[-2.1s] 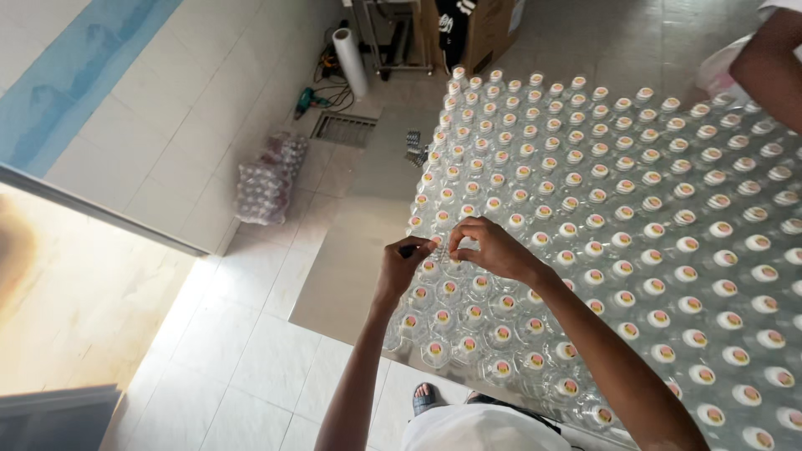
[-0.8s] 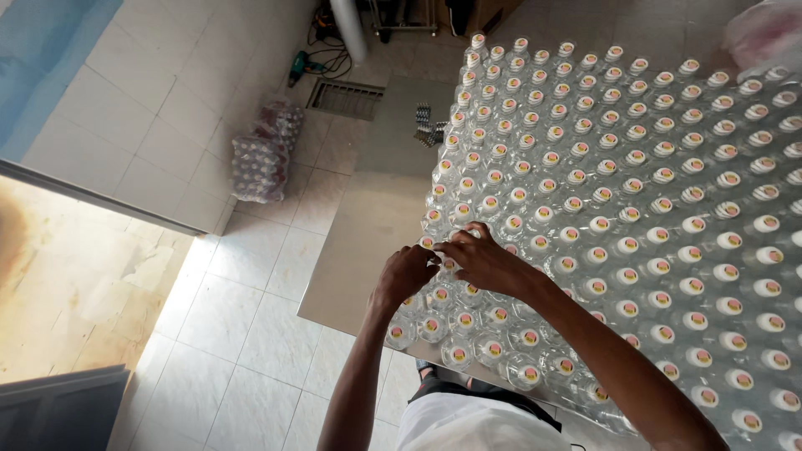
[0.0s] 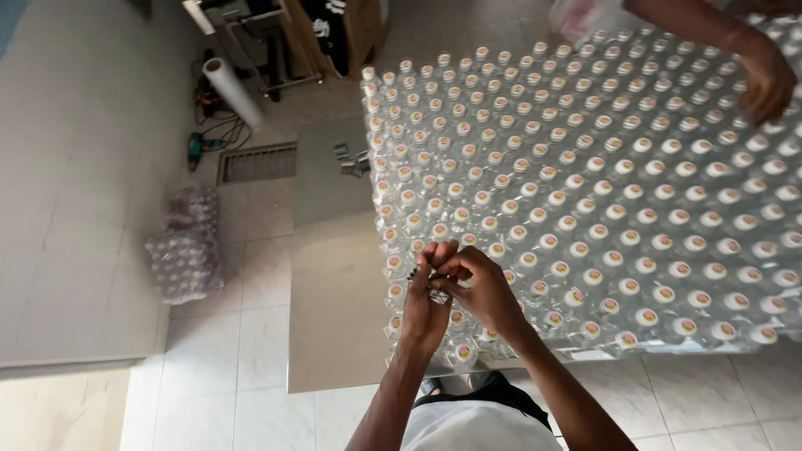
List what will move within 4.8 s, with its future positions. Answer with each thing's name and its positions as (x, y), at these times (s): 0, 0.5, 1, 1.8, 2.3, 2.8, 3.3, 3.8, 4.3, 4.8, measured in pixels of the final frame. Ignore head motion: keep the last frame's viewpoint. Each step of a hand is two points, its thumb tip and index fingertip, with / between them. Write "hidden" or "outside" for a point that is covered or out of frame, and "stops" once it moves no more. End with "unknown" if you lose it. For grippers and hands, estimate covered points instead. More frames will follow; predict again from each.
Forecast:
stack of printed plastic cap seals: (437, 292) (460, 299) (455, 298) (464, 293) (488, 253) hidden hidden hidden (487, 265) (451, 303)
clear plastic cap seal: hidden hidden (466, 276) (492, 286) (529, 253) (535, 246) (533, 250) (533, 254) hidden hidden
left hand: (420, 259)/(436, 245) (443, 266)/(465, 259) (441, 269)/(458, 266) (492, 284)/(487, 302) (523, 252)/(518, 252) (526, 246)/(523, 245) (529, 250)/(525, 249) (530, 264)/(522, 254) (510, 257)/(508, 254) (463, 268)/(467, 263)
right hand: (433, 283)/(440, 270) (470, 286)/(475, 277) (471, 289)/(474, 283) (497, 294)/(494, 287) (538, 259)/(542, 259) (543, 244)/(546, 242) (542, 250)/(545, 248) (540, 261)/(523, 241) (534, 265)/(519, 258) (536, 270)/(513, 252)

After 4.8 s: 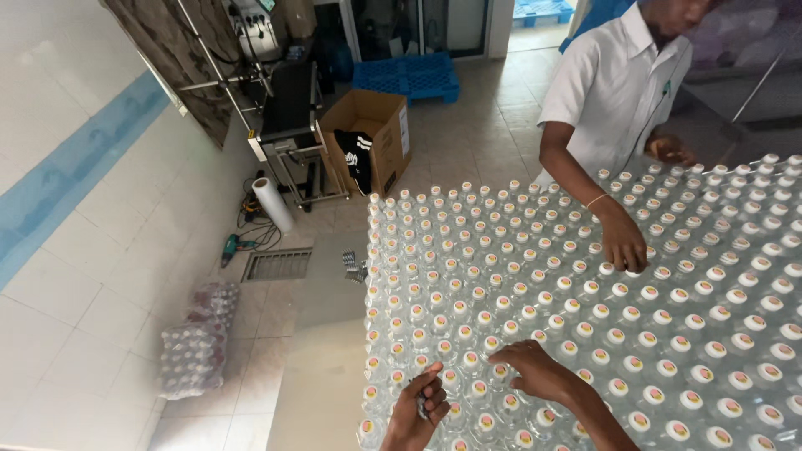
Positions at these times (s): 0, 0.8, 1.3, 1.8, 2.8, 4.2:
stack of printed plastic cap seals: (421, 407) (410, 407) (405, 391) (385, 353) (392, 317) hidden
clear plastic cap seal: hidden hidden (401, 370) (405, 343) (416, 310) (418, 327)
left hand: (434, 372)/(439, 367) (401, 370)/(428, 358) (391, 360)/(405, 357) (403, 341)/(404, 357) (412, 312)/(413, 313) (411, 328)/(414, 328)
right hand: (514, 383)/(490, 362) (408, 390)/(414, 387) (403, 372)/(402, 365) (408, 346)/(409, 342) (426, 313)/(422, 306) (419, 328)/(423, 327)

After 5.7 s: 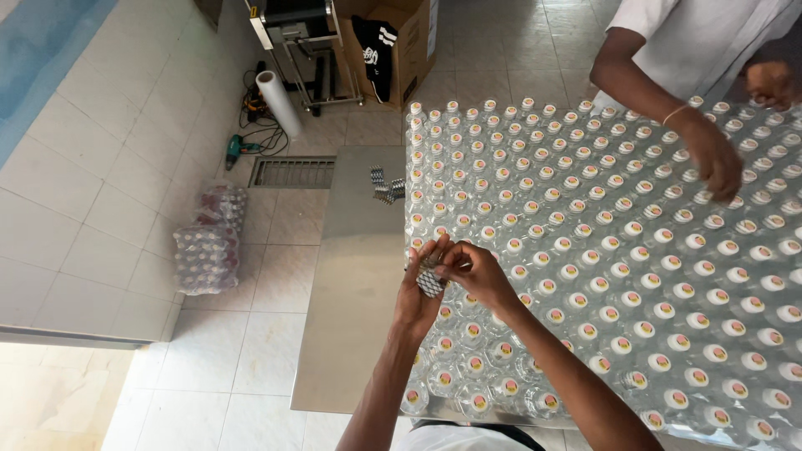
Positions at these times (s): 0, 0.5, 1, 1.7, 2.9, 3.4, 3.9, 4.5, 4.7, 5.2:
stack of printed plastic cap seals: (429, 281) (411, 263) (407, 255) (415, 247) hidden hidden (390, 264) (395, 282) (401, 288) (405, 289)
clear plastic cap seal: (434, 264) (439, 259) (441, 255) (449, 247) (438, 246) (432, 251) (433, 263) hidden hidden hidden
left hand: (411, 250)/(433, 242) (429, 254)/(436, 262) (431, 251)/(434, 248) (443, 250)/(441, 242) (431, 250)/(437, 239) (421, 254)/(428, 244) (412, 265)/(415, 256) (378, 256)/(393, 246) (384, 260)/(397, 251) (387, 263)/(399, 254)
right hand: (436, 272)/(444, 266) (443, 264)/(444, 256) (449, 257)/(446, 249) (454, 246)/(453, 239) (448, 255)/(448, 256) (443, 260)/(441, 254) (444, 267)/(436, 253) (416, 267)/(416, 260) (404, 286)/(409, 277) (410, 281)/(409, 266)

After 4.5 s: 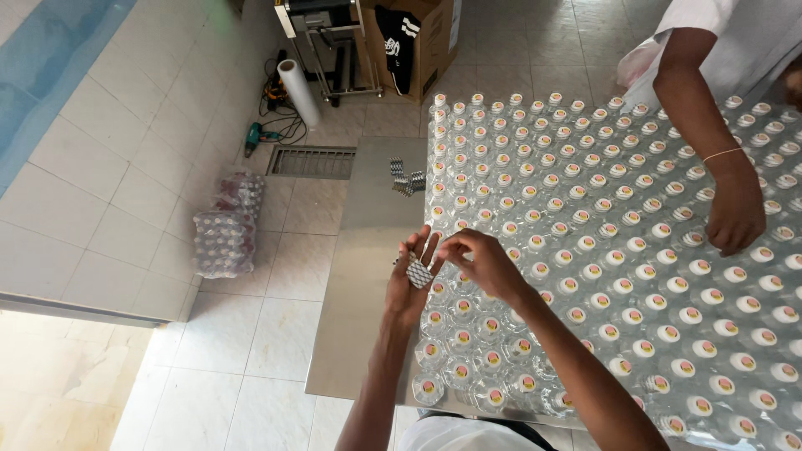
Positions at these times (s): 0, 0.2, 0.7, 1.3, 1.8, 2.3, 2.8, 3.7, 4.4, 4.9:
stack of printed plastic cap seals: (417, 272) (424, 277) (427, 279) (441, 265) (416, 222) (409, 214) (411, 222) (418, 242) (440, 251) (445, 257)
clear plastic cap seal: hidden hidden (430, 262) (464, 256) (451, 218) (435, 207) (429, 213) hidden hidden hidden
left hand: (400, 245)/(416, 236) (407, 249)/(421, 241) (409, 252)/(422, 244) (457, 256)/(464, 266) (438, 222)/(442, 219) (429, 206)/(428, 203) (433, 217)/(431, 209) (402, 216)/(415, 206) (421, 228)/(436, 221) (431, 237)/(441, 232)
right hand: (439, 257)/(439, 250) (426, 276)/(431, 267) (433, 271)/(432, 256) (475, 262)/(472, 249) (456, 221)/(459, 217) (442, 205)/(444, 200) (440, 216)/(439, 209) (422, 238)/(426, 232) (455, 240)/(454, 231) (464, 243)/(460, 233)

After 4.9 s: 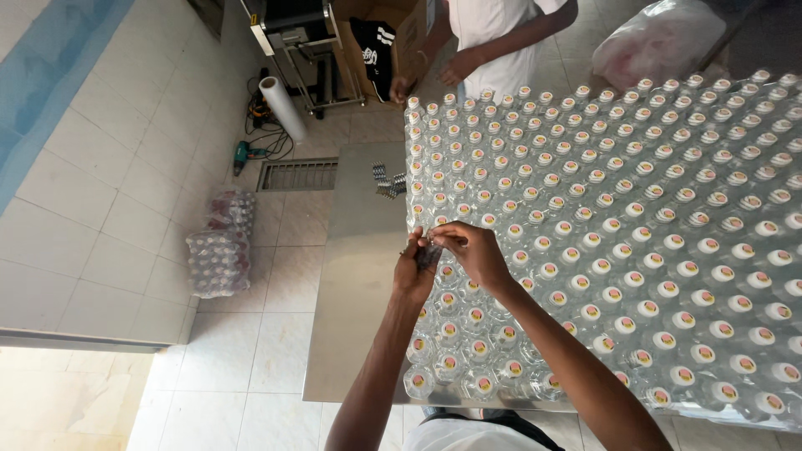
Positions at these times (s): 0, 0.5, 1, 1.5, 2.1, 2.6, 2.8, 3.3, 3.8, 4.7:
stack of printed plastic cap seals: (426, 256) (442, 227) (446, 219) hidden hidden (433, 232) (435, 242) (447, 249) (460, 247) hidden
clear plastic cap seal: (429, 239) (469, 223) (473, 218) (468, 218) (461, 230) hidden hidden hidden hidden hidden
clear plastic cap seal: hidden hidden hidden hidden hidden hidden hidden (454, 240) (490, 238) (498, 231)
left hand: (411, 236)/(420, 231) (466, 220)/(472, 227) (473, 222)/(476, 220) (463, 222)/(464, 218) (454, 238)/(457, 230) (425, 206)/(439, 199) (422, 216)/(437, 206) (434, 229)/(449, 226) (484, 244)/(487, 241) (493, 232)/(496, 228)
right hand: (437, 238)/(433, 230) (472, 225)/(473, 221) (474, 220)/(477, 217) (476, 220)/(480, 216) (473, 233)/(473, 229) (466, 227)/(468, 217) (442, 237)/(446, 232) (459, 241)/(460, 237) (496, 236)/(497, 230) (505, 237)/(508, 234)

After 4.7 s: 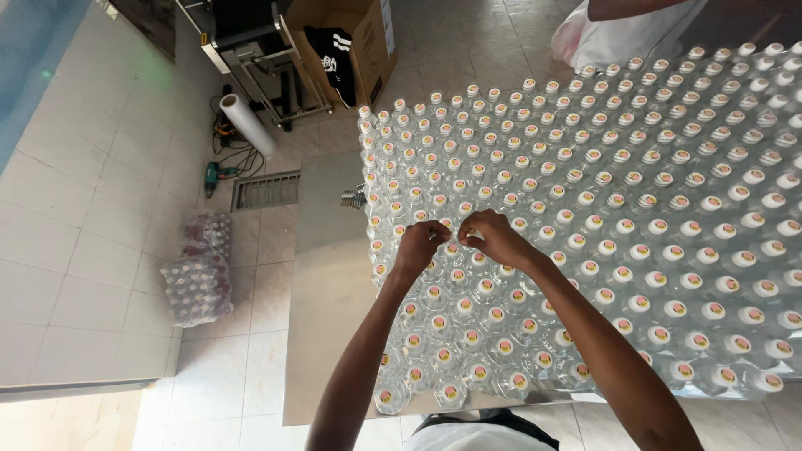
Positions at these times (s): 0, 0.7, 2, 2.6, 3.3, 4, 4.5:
stack of printed plastic cap seals: hidden (400, 228) hidden hidden (374, 262) (393, 284) (445, 297)
left hand: (449, 238)/(451, 234) (422, 226)/(421, 221) (443, 238)/(448, 234) (440, 243)/(445, 239) (389, 264)/(392, 253) (383, 257)/(396, 246) (427, 269)/(446, 261)
right hand: (460, 242)/(463, 240) (481, 257)/(454, 251) (457, 240)/(461, 239) (454, 254)/(455, 249) (454, 265)/(445, 244) (432, 263)/(433, 249) (449, 292)/(451, 281)

